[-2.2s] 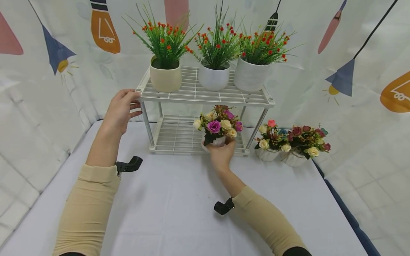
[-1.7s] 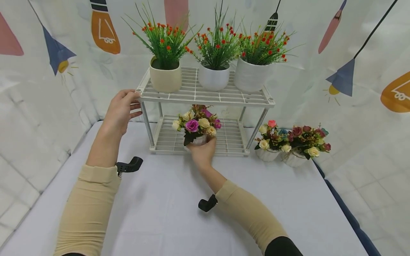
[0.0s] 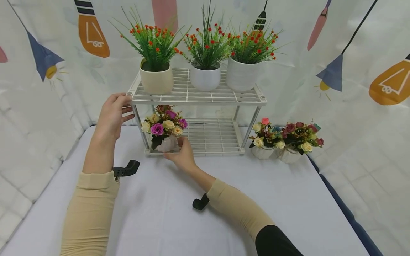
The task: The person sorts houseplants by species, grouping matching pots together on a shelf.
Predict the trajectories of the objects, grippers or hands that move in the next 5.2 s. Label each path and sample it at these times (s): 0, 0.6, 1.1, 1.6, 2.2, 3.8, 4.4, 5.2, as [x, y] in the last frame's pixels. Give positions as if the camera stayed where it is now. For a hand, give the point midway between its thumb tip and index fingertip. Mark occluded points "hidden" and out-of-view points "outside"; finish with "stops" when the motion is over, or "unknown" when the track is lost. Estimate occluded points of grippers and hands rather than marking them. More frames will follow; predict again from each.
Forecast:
white pot of dark red and cream roses: [297, 142] [297, 142] [297, 142] [297, 142] [297, 142] hidden [305, 150] [271, 145]
right hand: [163, 147] [185, 156] [217, 158] [252, 157] [285, 157] unknown

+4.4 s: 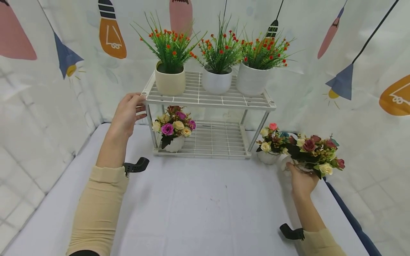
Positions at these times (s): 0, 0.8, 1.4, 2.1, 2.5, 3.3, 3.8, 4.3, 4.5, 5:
white pot of dark red and cream roses: [313, 156] [279, 149] [243, 145] [220, 133] [211, 128] [206, 128] stops
right hand: [300, 161] [264, 157] [230, 157] [207, 145] [201, 136] [199, 138] [216, 142] [245, 151] [256, 154] [266, 153]

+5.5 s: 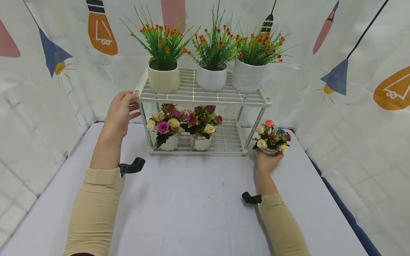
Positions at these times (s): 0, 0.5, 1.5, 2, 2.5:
white pot of pink, blue and cream roses: [271, 139] [271, 144] [254, 141] [233, 131] [230, 127]
right hand: [263, 149] [262, 155] [245, 153] [226, 142] [222, 137]

